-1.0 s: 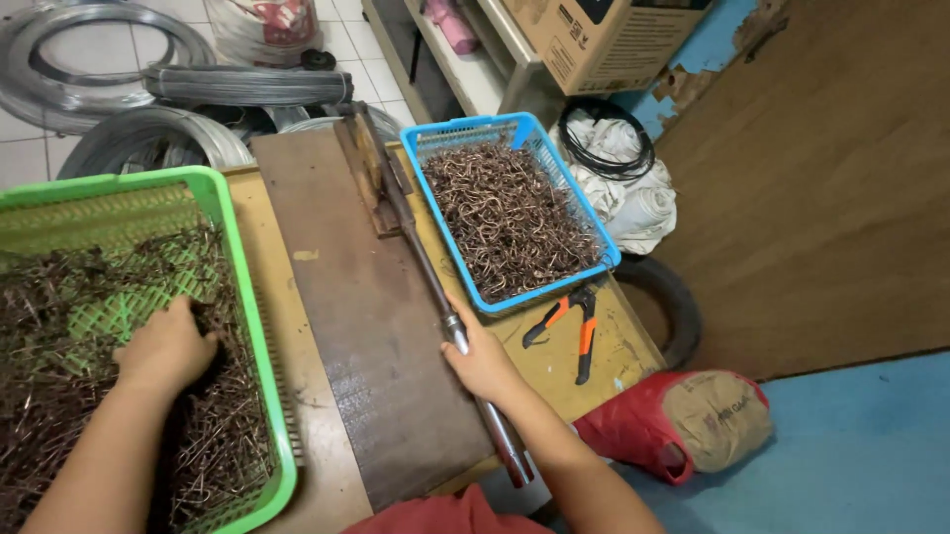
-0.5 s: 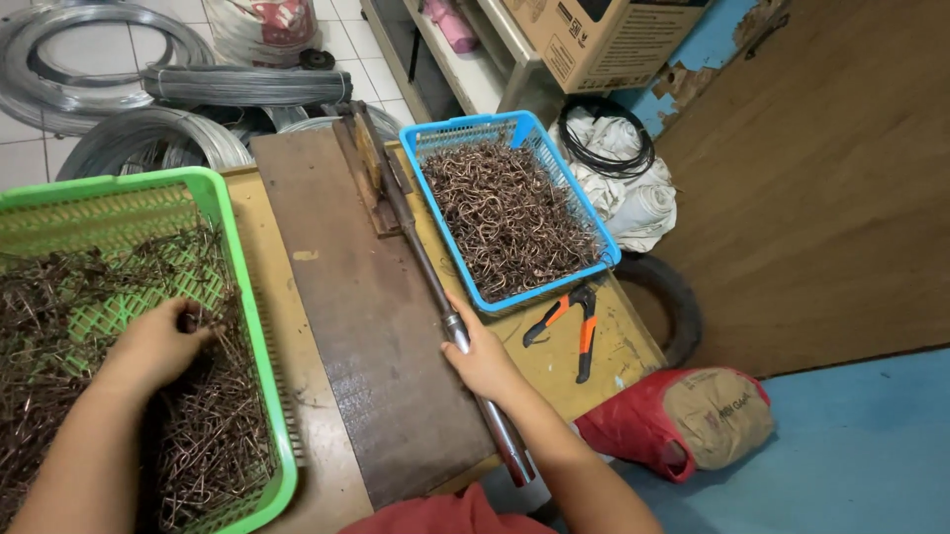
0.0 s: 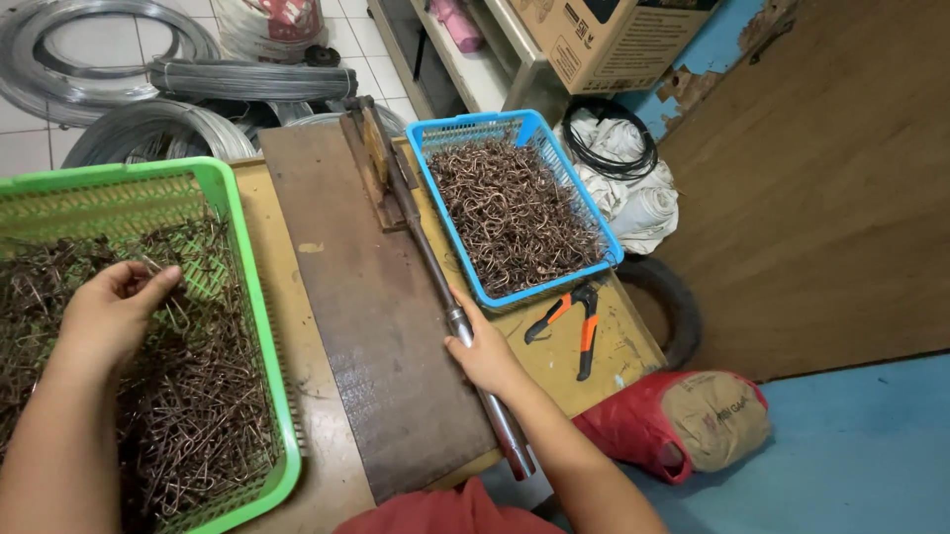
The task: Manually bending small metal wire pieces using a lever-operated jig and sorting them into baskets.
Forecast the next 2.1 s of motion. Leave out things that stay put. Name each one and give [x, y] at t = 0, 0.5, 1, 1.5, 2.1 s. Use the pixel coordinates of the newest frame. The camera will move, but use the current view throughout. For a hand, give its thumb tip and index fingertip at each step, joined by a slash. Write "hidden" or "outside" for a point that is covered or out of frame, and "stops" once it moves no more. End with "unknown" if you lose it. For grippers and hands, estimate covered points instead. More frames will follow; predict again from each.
metal lever handle of the bending jig: [442, 289] [443, 288] [443, 289] [443, 286] [468, 262]
small bunch of copper-colored wire pieces: [159, 285] [162, 288] [161, 268] [255, 220] [353, 187]
left hand: [181, 273]/[160, 277] [159, 281]/[159, 273] [165, 272]/[164, 264] [244, 209]/[241, 205] [342, 185]/[333, 187]
right hand: [449, 339]/[448, 285] [450, 339]/[450, 283] [449, 339]/[449, 284] [446, 338]/[450, 278] [466, 307]/[472, 242]

